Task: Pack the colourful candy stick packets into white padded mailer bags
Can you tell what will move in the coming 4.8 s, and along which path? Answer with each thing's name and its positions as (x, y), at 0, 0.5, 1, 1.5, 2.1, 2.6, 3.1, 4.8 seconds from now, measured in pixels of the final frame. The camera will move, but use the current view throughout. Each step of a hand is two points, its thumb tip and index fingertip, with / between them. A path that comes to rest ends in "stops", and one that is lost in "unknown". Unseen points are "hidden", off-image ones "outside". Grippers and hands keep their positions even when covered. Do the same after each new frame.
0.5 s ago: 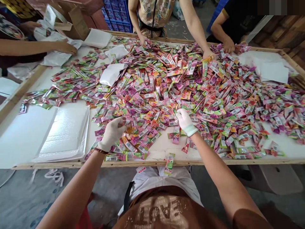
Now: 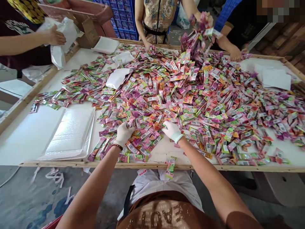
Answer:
bunch of red and pink candy packets: hidden (159, 110) (166, 120) (166, 120) (167, 107) (168, 107) (169, 128) (158, 138)
bunch of pink candy packets: (132, 123) (143, 109) (148, 121) (150, 119) (149, 111) (151, 110) (155, 121) (126, 145)
left hand: (135, 127)/(129, 128) (149, 114)/(145, 114) (152, 124)/(149, 125) (153, 121)/(148, 123) (150, 116)/(150, 111) (150, 114)/(152, 109) (153, 125)/(151, 124) (126, 150)/(130, 145)
right hand: (163, 130)/(163, 126) (159, 116)/(158, 106) (164, 123)/(162, 120) (167, 121)/(163, 119) (165, 110)/(166, 110) (167, 109)/(167, 107) (171, 134)/(172, 131) (158, 141)/(152, 134)

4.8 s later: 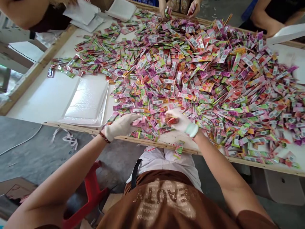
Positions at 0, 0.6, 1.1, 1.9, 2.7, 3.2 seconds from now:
bunch of red and pink candy packets: (170, 120) (169, 126) (164, 127) (171, 134) (163, 115) (163, 109)
bunch of pink candy packets: (138, 121) (127, 118) (120, 109) hidden (131, 129) (131, 129)
left hand: (138, 126)/(142, 122) (129, 125)/(130, 121) (131, 115)/(129, 111) unknown
right hand: (170, 123)/(165, 116) (165, 130)/(163, 125) (154, 135)/(154, 128) (172, 138)/(168, 131) (164, 119)/(162, 113) (163, 112)/(161, 106)

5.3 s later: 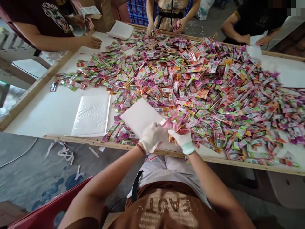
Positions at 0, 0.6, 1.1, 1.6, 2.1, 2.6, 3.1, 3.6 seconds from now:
white padded mailer bag: (142, 118) (148, 120) (147, 119) (146, 121) (148, 117) (148, 116) (148, 118) (151, 119)
bunch of red and pink candy packets: (175, 125) (183, 121) (176, 129) (166, 133) (166, 133) (163, 131) (170, 131) (173, 113)
left hand: (158, 132)/(161, 131) (167, 134)/(167, 128) (168, 136)/(166, 130) (159, 127)/(161, 129) (165, 130)/(166, 131) (158, 128)/(157, 129) (167, 132)/(169, 131) (161, 109)/(161, 110)
right hand: (170, 131)/(173, 127) (176, 129)/(178, 126) (174, 135)/(176, 130) (166, 141)/(167, 132) (164, 137)/(166, 132) (165, 136)/(166, 127) (169, 132)/(169, 130) (188, 113)/(182, 114)

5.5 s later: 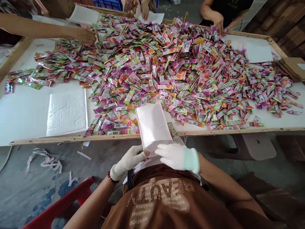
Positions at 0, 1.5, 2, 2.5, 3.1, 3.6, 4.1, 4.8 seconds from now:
white padded mailer bag: (153, 129) (149, 122) (141, 121) (111, 76) (77, 27) stops
bunch of green and purple candy packets: hidden hidden hidden hidden hidden (139, 105) (135, 103) (141, 112)
left hand: (149, 151)/(146, 158) (138, 145)/(139, 145) (139, 132)/(140, 131) unknown
right hand: (160, 160)/(158, 157) (167, 137)/(162, 139) (158, 126)/(160, 113) (169, 102)/(168, 96) (171, 112)/(172, 105) (175, 103)/(174, 102) (169, 103)/(170, 104) (159, 102)/(160, 102)

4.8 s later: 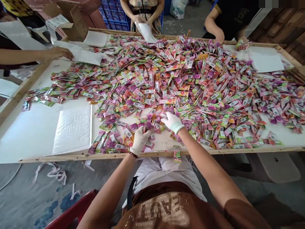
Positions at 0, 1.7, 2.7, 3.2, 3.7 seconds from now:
bunch of green and purple candy packets: (144, 130) (126, 131) (130, 131) (132, 131) (115, 121)
bunch of pink and orange candy packets: (163, 116) hidden (163, 127) (172, 122) (154, 118)
left hand: (150, 131)/(145, 133) (125, 135)/(130, 130) unknown

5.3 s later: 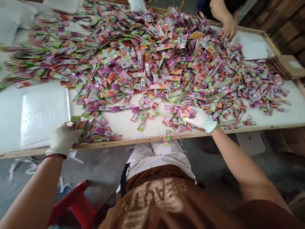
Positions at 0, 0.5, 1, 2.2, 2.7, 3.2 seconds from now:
bunch of green and purple candy packets: (79, 125) (69, 124) (131, 108) hidden (125, 107) hidden
bunch of pink and orange candy packets: (187, 114) (180, 122) (178, 119) (176, 110) (155, 95) (141, 105)
left hand: (90, 131)/(80, 129) (88, 123)/(83, 117) (133, 115)/(132, 108) unknown
right hand: (183, 117)/(186, 116) (185, 124)/(175, 116) (181, 121)/(176, 114) (176, 113)/(173, 111) (158, 100)/(155, 94) (146, 109)/(141, 104)

